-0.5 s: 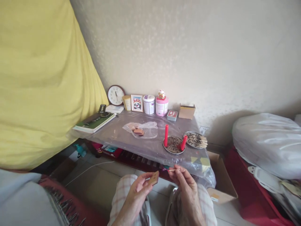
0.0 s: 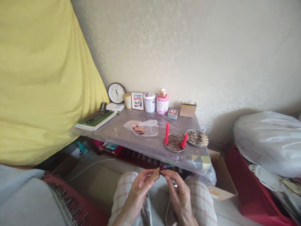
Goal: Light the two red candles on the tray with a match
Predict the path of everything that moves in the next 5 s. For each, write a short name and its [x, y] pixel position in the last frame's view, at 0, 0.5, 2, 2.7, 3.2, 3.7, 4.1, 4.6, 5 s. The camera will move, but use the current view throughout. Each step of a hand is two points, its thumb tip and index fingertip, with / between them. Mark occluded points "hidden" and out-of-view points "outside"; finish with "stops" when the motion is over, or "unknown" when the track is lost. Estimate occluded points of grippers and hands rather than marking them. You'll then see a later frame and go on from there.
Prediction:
small brown matchbox: [155, 175] [155, 174] [154, 176] [154, 175] [154, 171] [154, 169] stops
wooden matchstick: [162, 174] [161, 172] [160, 175] [160, 172] [161, 169] [169, 174] [170, 160] [161, 167] [161, 167]
left hand: [153, 178]/[155, 171] [153, 178]/[155, 171] [152, 181]/[155, 174] [152, 180]/[155, 172] [152, 174]/[155, 169] [152, 171]/[154, 168] stops
right hand: [167, 178]/[164, 174] [166, 180]/[163, 176] [164, 182]/[160, 178] unknown

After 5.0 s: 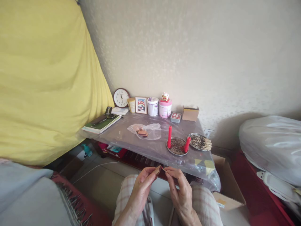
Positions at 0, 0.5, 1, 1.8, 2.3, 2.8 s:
small brown matchbox: [158, 171] [158, 171] [155, 172] [153, 174] [153, 176] [152, 183]
wooden matchstick: [164, 169] [172, 165] [174, 161] [178, 154] [178, 150] [178, 147]
left hand: [155, 171]/[157, 169] [155, 171]/[158, 169] [151, 172]/[153, 171] [149, 174]/[151, 173] [150, 177]/[152, 175] [147, 184]/[149, 180]
right hand: [168, 174]/[165, 173] [174, 166]/[171, 166] [179, 162]/[177, 164] [184, 157]/[184, 159] [184, 155]/[185, 155] [184, 151]/[184, 152]

